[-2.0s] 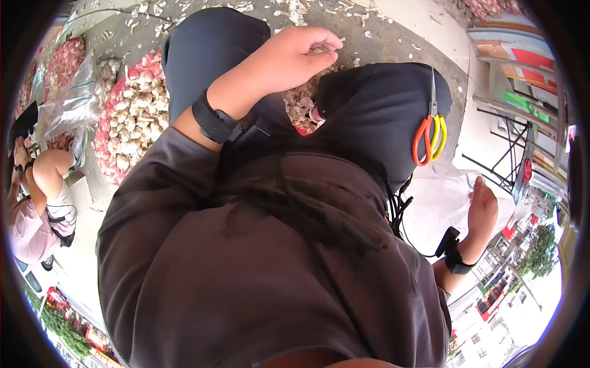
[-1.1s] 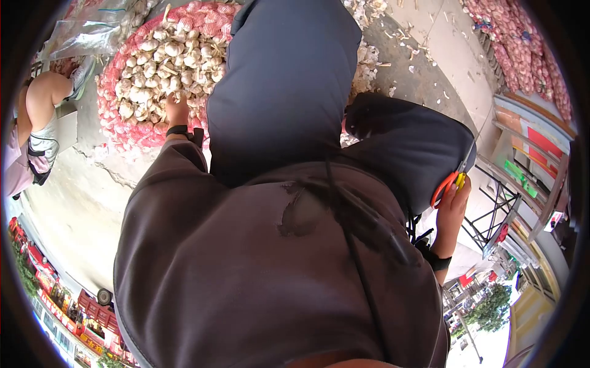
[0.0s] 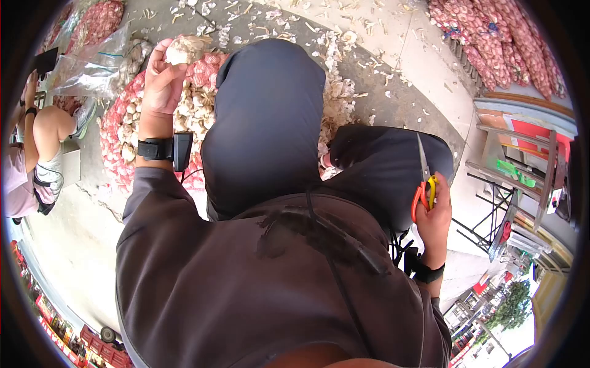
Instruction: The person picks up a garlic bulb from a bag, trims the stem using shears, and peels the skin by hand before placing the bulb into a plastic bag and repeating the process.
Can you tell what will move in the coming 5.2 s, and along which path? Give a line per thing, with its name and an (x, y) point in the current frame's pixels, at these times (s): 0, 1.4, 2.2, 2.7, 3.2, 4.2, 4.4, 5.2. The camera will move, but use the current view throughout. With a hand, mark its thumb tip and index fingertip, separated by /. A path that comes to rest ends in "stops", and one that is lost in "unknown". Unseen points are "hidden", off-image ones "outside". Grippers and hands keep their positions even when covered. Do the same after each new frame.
shears with orange and yellow handles: (426, 181) (402, 168) (396, 170) (398, 169) (402, 169) (394, 160) (393, 158) (453, 147)
garlic bulb: (184, 52) (374, 119) (366, 116) (367, 115) (367, 120) (366, 121) (369, 121) (381, 144)
left hand: (179, 65)/(173, 40) (364, 97)/(393, 114) (357, 93)/(383, 109) (355, 91)/(379, 110) (354, 90)/(379, 104) (359, 90)/(389, 112) (362, 94)/(396, 122) (363, 117)/(397, 130)
right hand: (426, 201)/(437, 175) (388, 187)/(412, 155) (384, 191)/(402, 159) (383, 186)/(399, 158) (390, 189)/(396, 160) (379, 182)/(403, 146) (376, 178)/(405, 140) (436, 146)/(451, 142)

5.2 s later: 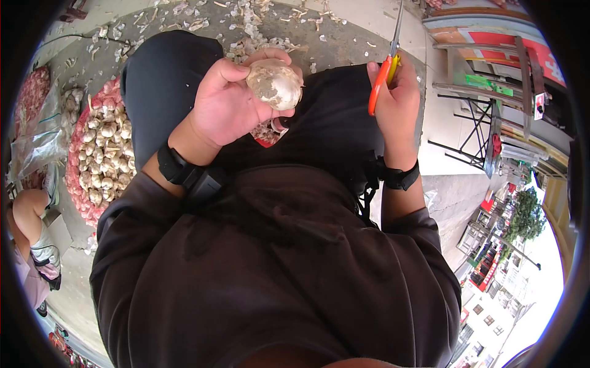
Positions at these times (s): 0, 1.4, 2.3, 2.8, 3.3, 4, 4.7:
shears with orange and yellow handles: (390, 60) (403, 96) stops
garlic bulb: (274, 85) (280, 62) (270, 69) (279, 66) (285, 56) (293, 54) (268, 74)
left hand: (235, 65)/(290, 60) (276, 50)/(280, 53) (260, 46)/(269, 51) (257, 48)/(273, 53) (278, 56)/(286, 55) (266, 51)/(279, 52) (256, 45)/(271, 45)
right hand: (367, 64)/(388, 55) (282, 61)/(279, 43) (278, 71)/(269, 63) (295, 61)/(286, 47) (290, 57)/(280, 45) (298, 56)/(286, 44) (276, 85)/(270, 47)

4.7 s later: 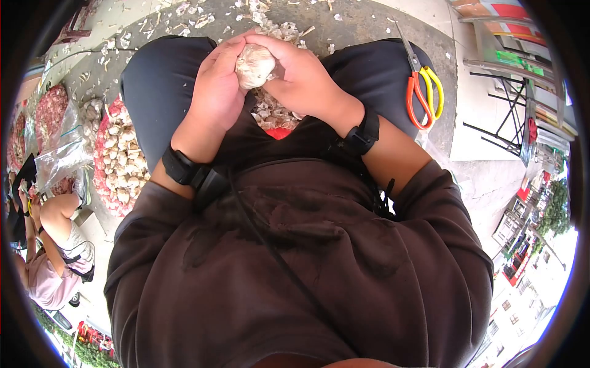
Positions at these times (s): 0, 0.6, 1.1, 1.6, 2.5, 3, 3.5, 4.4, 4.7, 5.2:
garlic bulb: (254, 66) (266, 52) (267, 62) (266, 61) (273, 55) (268, 50) (268, 49) (266, 49) (263, 39) (262, 49)
left hand: (234, 39)/(255, 34) (243, 37)/(262, 26) (250, 36)/(272, 44) (266, 47)/(275, 45) (245, 41)/(264, 41) (242, 38)/(262, 28) (254, 44)/(260, 45) (244, 37)/(265, 36) (242, 44)/(253, 39) (257, 42)/(268, 47)
right hand: (267, 77)/(249, 37) (253, 55)/(261, 34) (275, 40)/(255, 47) (283, 35)/(265, 40) (259, 50)/(274, 56) (291, 28)/(274, 39) (256, 52)/(273, 52) (282, 36)/(269, 46) (253, 53)/(264, 34) (265, 44)/(269, 52)

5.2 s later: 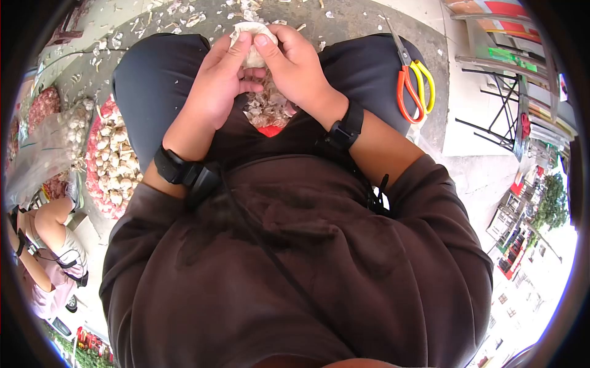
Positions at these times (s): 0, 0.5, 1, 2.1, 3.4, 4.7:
garlic bulb: (254, 45) (255, 55) (255, 61) (265, 77) (240, 56) (238, 45)
left hand: (248, 38)/(260, 43) (249, 42)/(262, 48) (237, 39)/(253, 41) (259, 35)/(276, 24) (217, 34)/(242, 36) (203, 32)/(249, 22)
right hand: (256, 40)/(261, 48) (261, 38)/(260, 58) (264, 35)/(256, 53) (270, 33)/(248, 33) (249, 51)/(250, 39) (420, 93)/(427, 70)

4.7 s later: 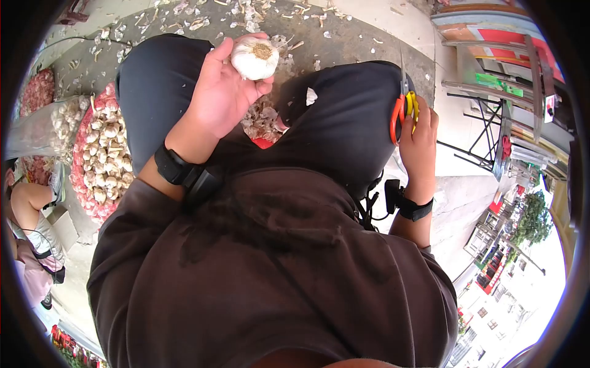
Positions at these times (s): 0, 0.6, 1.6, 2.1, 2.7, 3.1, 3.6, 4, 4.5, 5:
shears with orange and yellow handles: (405, 98) (364, 106) (317, 100) (322, 93) (327, 100) (341, 93) (319, 106) (323, 107) (321, 111) (397, 82)
garlic bulb: (255, 58) (280, 58) (275, 69) (268, 64) (271, 62) (265, 58) (259, 64) (262, 64) (264, 68) (268, 70)
left hand: (225, 40)/(268, 37) (239, 43)/(286, 38) (243, 42)/(284, 53) (232, 45)/(278, 47) (238, 49)/(277, 50) (229, 42)/(272, 42) (227, 51)/(267, 40) (241, 51)/(270, 42) (235, 51)/(273, 44) (239, 56)/(275, 53)
right hand: (409, 117)/(418, 98) (349, 130)/(376, 82) (315, 109)/(322, 79) (307, 114)/(328, 68) (318, 108)/(327, 74) (318, 103)/(341, 69) (305, 121)/(318, 81) (313, 120)/(324, 85) (311, 126)/(321, 88) (368, 87)/(388, 68)

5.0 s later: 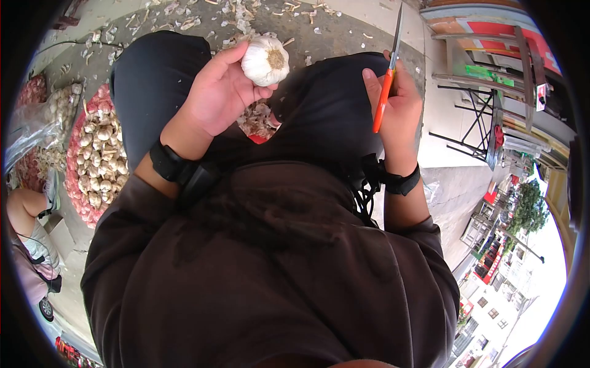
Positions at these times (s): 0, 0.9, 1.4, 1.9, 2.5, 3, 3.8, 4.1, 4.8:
shears with orange and yellow handles: (390, 72) (380, 108) (380, 108) (380, 108) (380, 108) (380, 108) (380, 108) (385, 113) (379, 99)
garlic bulb: (265, 61) (341, 124) (380, 140) hidden hidden hidden hidden hidden hidden
left hand: (237, 48)/(271, 45) (338, 154)/(339, 127) (342, 128)/(337, 128) (283, 57)/(286, 32) (288, 63)/(292, 46) (294, 56)/(298, 42) (133, 174)/(134, 171) (151, 161)/(137, 167) (119, 153)/(124, 154)
right hand: (362, 76)/(381, 58) (331, 160)/(350, 111) (355, 160)/(383, 121) (437, 220)/(427, 216) (408, 184)/(392, 179) (435, 196)/(426, 184) (418, 128)/(418, 129) (383, 127)/(389, 121) (379, 129)/(385, 91)

